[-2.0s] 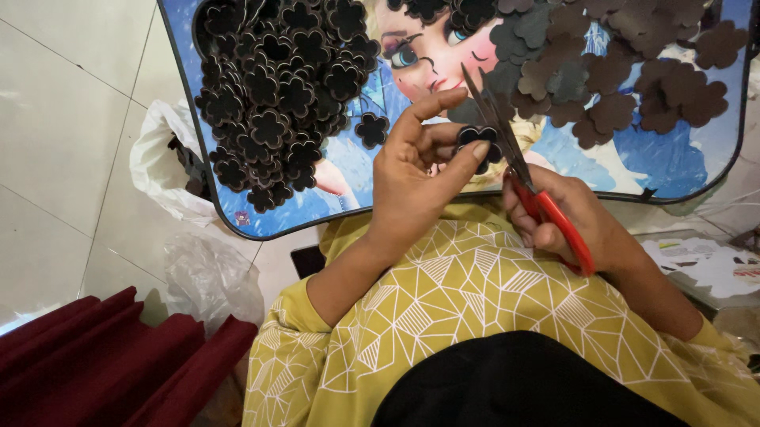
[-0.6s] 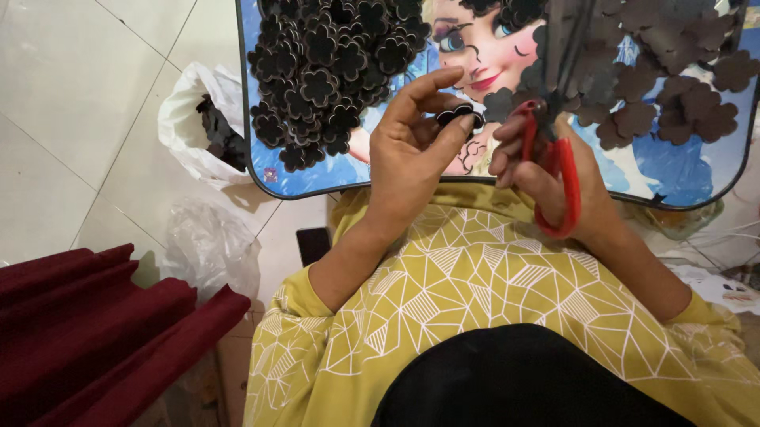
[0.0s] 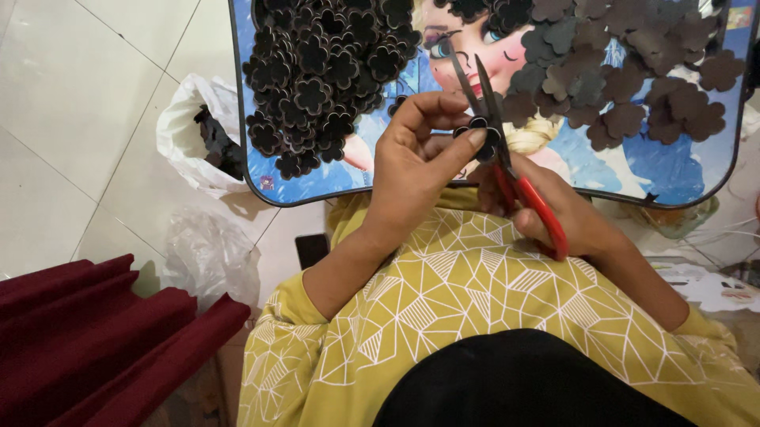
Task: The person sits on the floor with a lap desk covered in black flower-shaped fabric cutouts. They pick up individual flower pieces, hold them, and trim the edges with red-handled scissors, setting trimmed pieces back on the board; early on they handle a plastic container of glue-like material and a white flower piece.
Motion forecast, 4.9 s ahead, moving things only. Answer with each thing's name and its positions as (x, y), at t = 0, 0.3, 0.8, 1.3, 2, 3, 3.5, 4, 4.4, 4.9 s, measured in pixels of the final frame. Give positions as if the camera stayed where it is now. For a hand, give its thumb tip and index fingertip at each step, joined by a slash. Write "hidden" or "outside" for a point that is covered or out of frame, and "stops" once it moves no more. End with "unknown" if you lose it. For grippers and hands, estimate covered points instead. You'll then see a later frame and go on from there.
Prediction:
red-handled scissors: (508, 167) (518, 169) (531, 172) stops
black flower-shaped fabric cutout: (479, 138) (488, 141) (504, 144) (503, 145) (496, 143) (490, 139) (487, 134) (499, 139) (503, 140) (508, 145)
left hand: (475, 140)/(459, 104) (488, 143)/(473, 105) (504, 142)/(496, 123) (504, 144)/(495, 124) (496, 143)/(489, 121) (488, 136)/(487, 112) (481, 134)/(480, 109) (492, 141)/(488, 119) (501, 143)/(494, 120) (506, 146)/(500, 119)
right hand: (525, 221)/(477, 178) (537, 224)/(490, 180) (554, 221)/(507, 186) (551, 223)/(510, 186) (543, 225)/(523, 202) (551, 221)/(509, 191) (549, 221)/(505, 189) (553, 223)/(503, 192) (554, 218)/(508, 191) (556, 221)/(507, 182)

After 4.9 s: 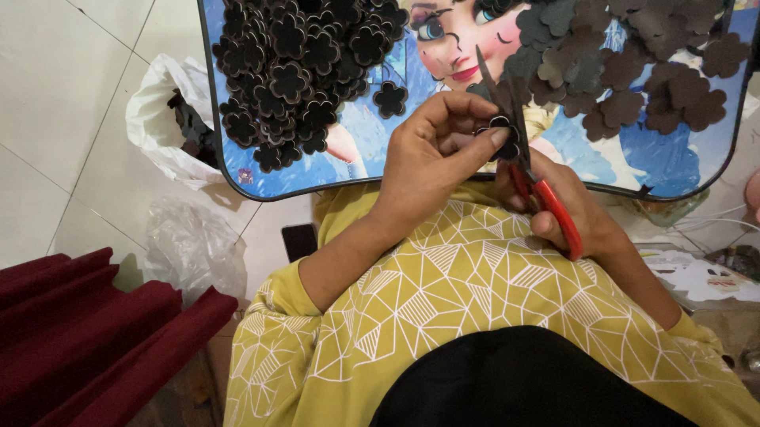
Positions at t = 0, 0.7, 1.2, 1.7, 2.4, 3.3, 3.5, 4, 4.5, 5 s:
black flower-shaped fabric cutout: (499, 136) (497, 135) (491, 134) (486, 135) (476, 132) (483, 128) (485, 131) (487, 136) (484, 134) (481, 133)
left hand: (497, 137)/(490, 109) (495, 138)/(488, 107) (489, 136)/(480, 101) (482, 136)/(475, 107) (473, 133)/(465, 103) (491, 136)/(470, 82) (493, 138)/(472, 87) (495, 144)/(476, 95) (489, 142)/(470, 94) (485, 142)/(466, 94)
right hand: (549, 220)/(497, 174) (543, 221)/(510, 186) (543, 219)/(514, 191) (544, 223)/(519, 197) (549, 224)/(520, 201) (549, 226)/(503, 185) (549, 222)/(503, 183) (553, 226)/(506, 188) (552, 224)/(513, 195) (551, 225)/(518, 201)

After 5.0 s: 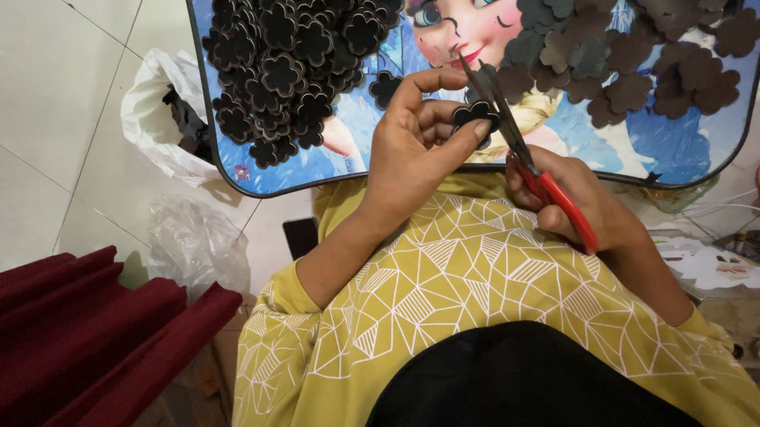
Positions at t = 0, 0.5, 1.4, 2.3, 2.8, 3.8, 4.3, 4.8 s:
red-handled scissors: (527, 161) (529, 164) (540, 163) (510, 157) (512, 158) (527, 157) stops
black flower-shaped fabric cutout: (476, 122) (474, 120) (463, 110) (451, 110) (452, 108) (494, 112) (499, 118) (495, 120)
left hand: (480, 131)/(460, 81) (476, 128)/(456, 82) (464, 119)/(444, 68) (446, 118)/(435, 83) (454, 107)/(432, 93) (492, 116)/(486, 86) (500, 119)/(495, 93) (497, 120)/(490, 97)
right hand: (548, 217)/(516, 191) (552, 219)/(521, 195) (569, 219)/(513, 181) (532, 217)/(481, 173) (533, 221)/(480, 173) (551, 216)/(497, 171) (549, 209)/(501, 169) (549, 212)/(505, 174)

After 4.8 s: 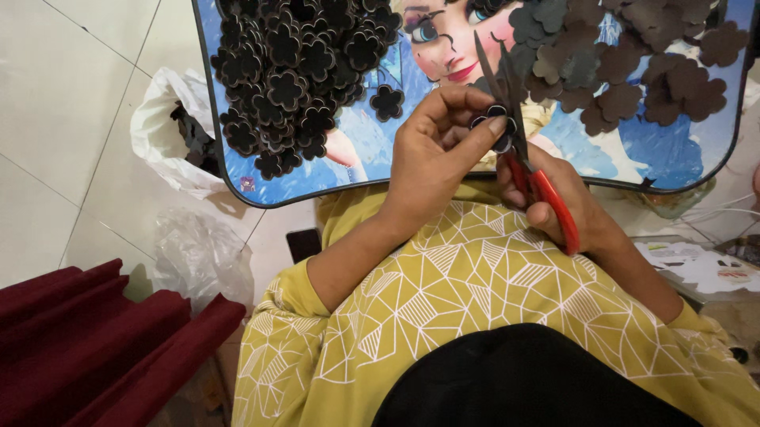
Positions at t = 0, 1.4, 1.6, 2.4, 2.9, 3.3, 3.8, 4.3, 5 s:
black flower-shaped fabric cutout: (493, 127) (471, 124) (469, 125) (466, 116) (471, 116) stops
left hand: (495, 127)/(488, 106) (474, 123)/(466, 101) (471, 122)/(463, 100) (475, 126)/(458, 81) (481, 126)/(460, 78) (481, 128)/(460, 77) (478, 129)/(457, 79) (477, 130)/(457, 79) (471, 125)/(469, 98)
right hand: (547, 212)/(504, 179) (536, 217)/(509, 194) (536, 217)/(512, 194) (542, 222)/(497, 182) (541, 222)/(501, 184) (537, 222)/(506, 189) (537, 223)/(509, 191) (536, 227)/(516, 194) (542, 224)/(500, 181)

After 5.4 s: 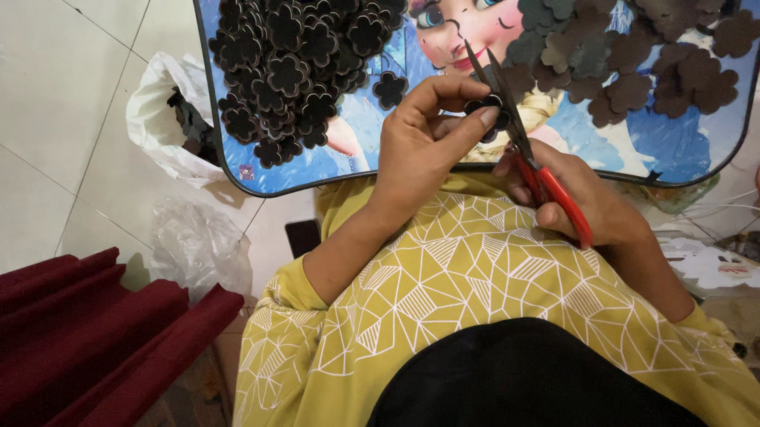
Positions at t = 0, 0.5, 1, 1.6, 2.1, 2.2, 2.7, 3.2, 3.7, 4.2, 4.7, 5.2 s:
red-handled scissors: (528, 157) (531, 155) (532, 153) (535, 153) (533, 154) (533, 154) (531, 155) (529, 156) (527, 156) (526, 157) (539, 146) (567, 105)
black flower-shaped fabric cutout: (487, 117) (496, 119) (495, 116) (497, 116) (492, 116) (491, 116) (489, 117) (483, 113) (471, 107) (467, 105) (463, 95) (458, 76)
left hand: (486, 118)/(481, 94) (497, 122)/(487, 95) (496, 119)/(485, 91) (499, 118)/(484, 86) (493, 117)/(481, 84) (493, 116)/(479, 81) (490, 117)/(478, 80) (486, 114)/(472, 74) (478, 108)/(463, 69) (473, 104)/(456, 66) (458, 96)/(443, 58) (454, 96)/(431, 47)
right hand: (546, 218)/(502, 173) (548, 208)/(511, 178) (549, 207)/(519, 181) (555, 211)/(505, 169) (552, 206)/(513, 176) (551, 207)/(514, 179) (546, 208)/(518, 183) (545, 210)/(521, 185) (545, 212)/(522, 188) (540, 215)/(527, 192) (554, 197)/(527, 179) (625, 135)/(540, 154)

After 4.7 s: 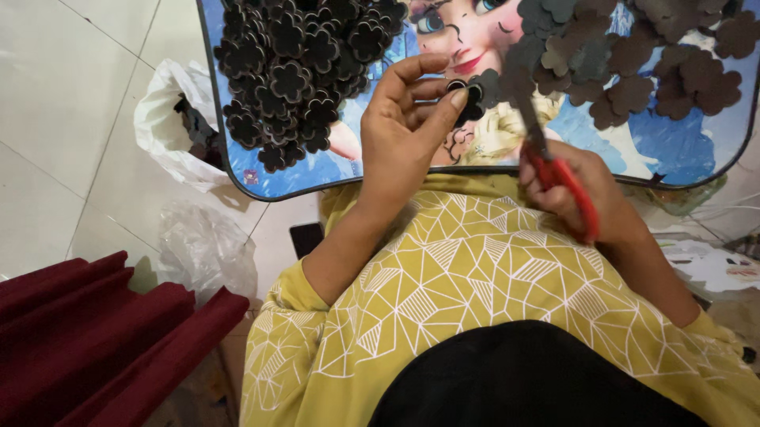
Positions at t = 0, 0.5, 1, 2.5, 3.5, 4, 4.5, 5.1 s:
red-handled scissors: (540, 149) (568, 108) (560, 111) (524, 151) (528, 153) (531, 149) (534, 145) (562, 114)
black flower-shaped fabric cutout: (463, 100) (458, 80) (461, 83) (471, 99) (477, 106) (470, 99) (463, 95) (461, 92)
left hand: (458, 101)/(443, 63) (455, 101)/(431, 52) (443, 85)/(436, 54) (483, 114)/(461, 66) (486, 118)/(464, 72) (479, 114)/(457, 71) (472, 109)/(454, 63) (470, 102)/(461, 72)
right hand: (555, 200)/(529, 182) (626, 138)/(542, 157) (611, 143)/(540, 160) (544, 214)/(497, 164) (546, 208)/(518, 181) (548, 206)/(517, 181) (549, 197)/(512, 172) (616, 145)/(528, 162)

